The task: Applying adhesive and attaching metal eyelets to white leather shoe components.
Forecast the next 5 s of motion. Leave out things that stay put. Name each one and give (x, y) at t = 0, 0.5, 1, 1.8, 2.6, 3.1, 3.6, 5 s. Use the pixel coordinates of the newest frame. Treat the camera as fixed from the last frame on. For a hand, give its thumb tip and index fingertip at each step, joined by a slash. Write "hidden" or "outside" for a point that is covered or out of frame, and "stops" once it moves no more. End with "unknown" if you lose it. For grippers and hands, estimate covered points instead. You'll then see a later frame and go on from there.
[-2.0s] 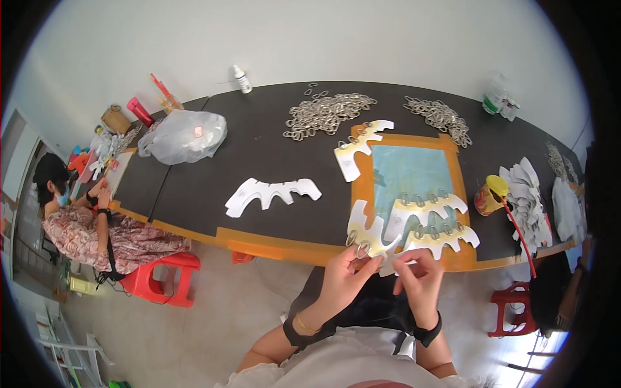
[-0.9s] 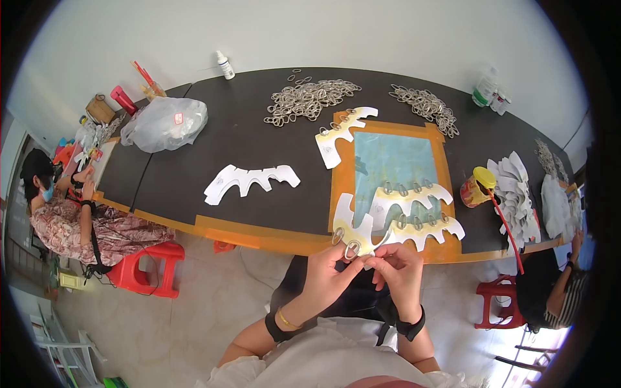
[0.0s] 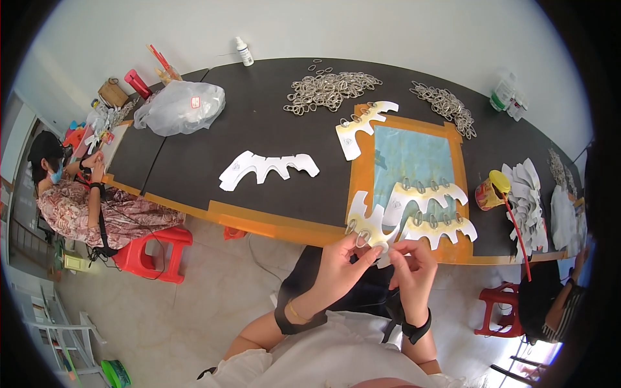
white leather shoe piece with metal eyelets: (375, 233) (373, 236) (369, 237) (375, 227) (375, 229) (374, 234) (372, 219) (375, 229)
left hand: (379, 250)/(377, 243) (369, 254)/(371, 246) (372, 251)/(370, 246) (376, 247)/(376, 239) (380, 246)/(378, 237) (377, 249)/(374, 248) (373, 234)/(374, 223) (378, 243)/(373, 240)
right hand: (391, 252)/(394, 248) (381, 255)/(383, 255) (380, 256)/(383, 256) (386, 246)/(388, 244) (390, 249)/(393, 250) (384, 252)/(384, 251) (386, 238)/(389, 239) (385, 245)/(388, 245)

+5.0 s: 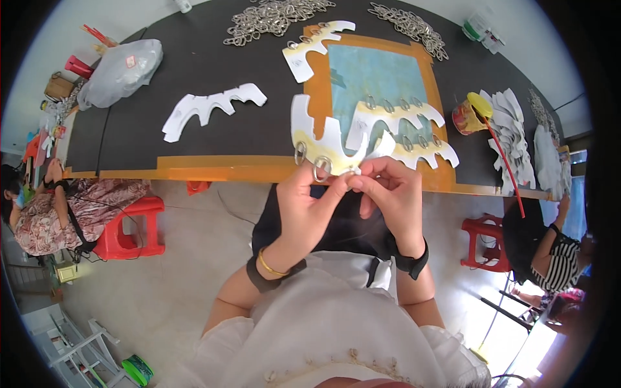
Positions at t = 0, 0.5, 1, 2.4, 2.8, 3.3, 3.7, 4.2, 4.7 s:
white leather shoe piece with metal eyelets: (340, 158) (343, 155) (339, 141) (337, 144) (332, 146) (347, 148) (354, 146) (354, 148) (351, 153)
left hand: (345, 175)/(339, 171) (347, 173)/(342, 167) (335, 148)/(334, 141) (340, 154)/(337, 149) (335, 158)/(331, 147) (345, 167)/(345, 152) (336, 155)/(345, 149) (348, 159)/(350, 150) (356, 170)/(349, 166)
right hand: (354, 177)/(358, 176) (358, 176)/(361, 178) (371, 158)/(369, 161) (353, 164)/(354, 169) (358, 156)/(366, 151) (356, 175)/(361, 176) (350, 170)/(363, 177) (359, 175)/(380, 160) (354, 173)/(371, 165)

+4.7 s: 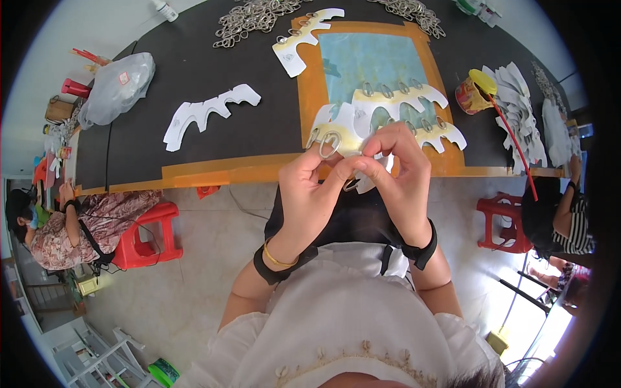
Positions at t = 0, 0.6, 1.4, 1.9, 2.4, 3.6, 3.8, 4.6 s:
white leather shoe piece with metal eyelets: (349, 142) (351, 164) (351, 151) (373, 182) (350, 160) (350, 143) (377, 126) outside
left hand: (355, 159)/(349, 156) (356, 186)/(356, 176) (352, 169)/(346, 158) (362, 185)/(361, 170) (352, 175)/(347, 163) (351, 161)/(350, 149) (366, 135)/(366, 117) outside
right hand: (353, 163)/(371, 153) (385, 136)/(391, 136) (356, 169)/(372, 165) (413, 136)/(417, 138) (357, 180)/(370, 173) (368, 169)/(377, 171) (423, 118)/(427, 125) outside

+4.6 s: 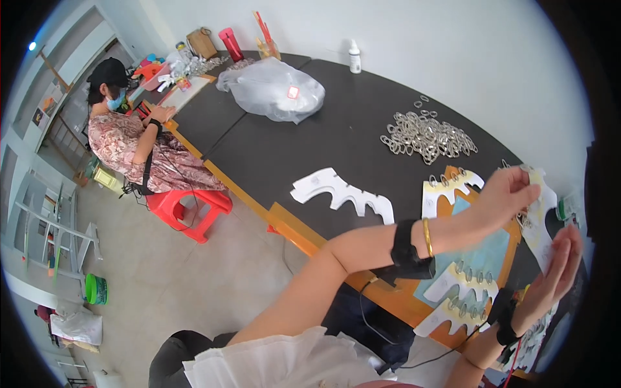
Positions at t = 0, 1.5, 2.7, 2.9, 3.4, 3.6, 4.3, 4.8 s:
white leather shoe piece with metal eyelets: (537, 209) (533, 218) (533, 220) (532, 219) (535, 221) (529, 204) (535, 196) (533, 193)
left hand: (539, 188)/(539, 192) (533, 205)/(528, 208) (533, 206)/(529, 208) (533, 206)/(528, 209) (536, 207)/(532, 207) (530, 195)/(527, 198) (532, 193)/(531, 192) (523, 191)/(524, 185)
right hand: (568, 247)/(569, 229) (552, 217)/(547, 212) (557, 223)/(552, 217) (558, 225)/(553, 218) (562, 227)/(557, 220) (559, 220)/(559, 210) (554, 214)/(554, 208) (551, 222)/(546, 229)

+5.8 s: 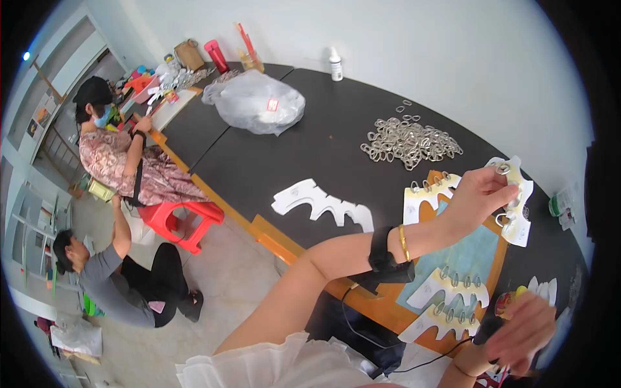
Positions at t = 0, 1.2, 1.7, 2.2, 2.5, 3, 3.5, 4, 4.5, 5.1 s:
white leather shoe piece with metal eyelets: (517, 194) (517, 205) (516, 196) (515, 217) (516, 219) stops
left hand: (516, 188)/(518, 186) (509, 189)/(508, 189) (510, 183)/(509, 185) (512, 206)/(510, 208) (514, 210)/(512, 209) (516, 214)/(515, 213) (517, 215)/(517, 215) (515, 215)/(514, 215) (514, 217)/(511, 216) (517, 214)/(516, 210)
right hand: (523, 361)/(513, 344) (464, 338)/(465, 330) (468, 313)/(468, 305) (462, 308)/(464, 297) (462, 305)/(466, 291) (466, 292)/(470, 282) (471, 288)/(474, 277) (474, 280)/(476, 271) (480, 273)/(481, 262) (498, 262)/(493, 254)

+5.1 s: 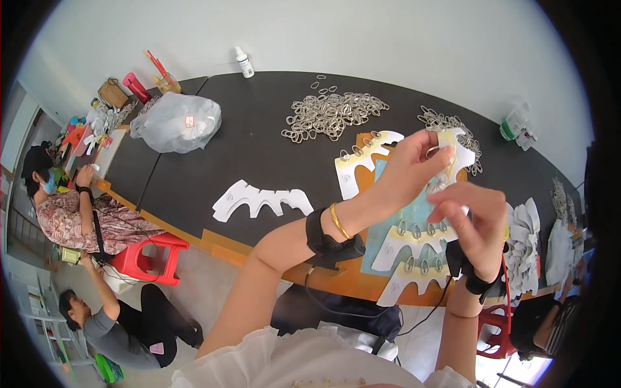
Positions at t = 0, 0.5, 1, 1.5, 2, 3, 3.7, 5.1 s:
white leather shoe piece with metal eyelets: (454, 158) (444, 136) (439, 126) (433, 125) (433, 127) (441, 134) (431, 112) (431, 118)
left hand: (453, 149)/(453, 145) (434, 132)/(432, 126) (434, 132)/(438, 129) (429, 133)/(437, 135) (430, 133)/(430, 134) (437, 138)/(442, 133) (427, 127)/(430, 129) (428, 132)/(428, 140)
right hand: (442, 204)/(435, 198) (453, 145)/(458, 148) (442, 143)/(446, 145) (435, 152)/(443, 152) (437, 146)/(448, 153) (446, 147)/(458, 139) (437, 142)/(436, 138) (443, 140)/(435, 140)

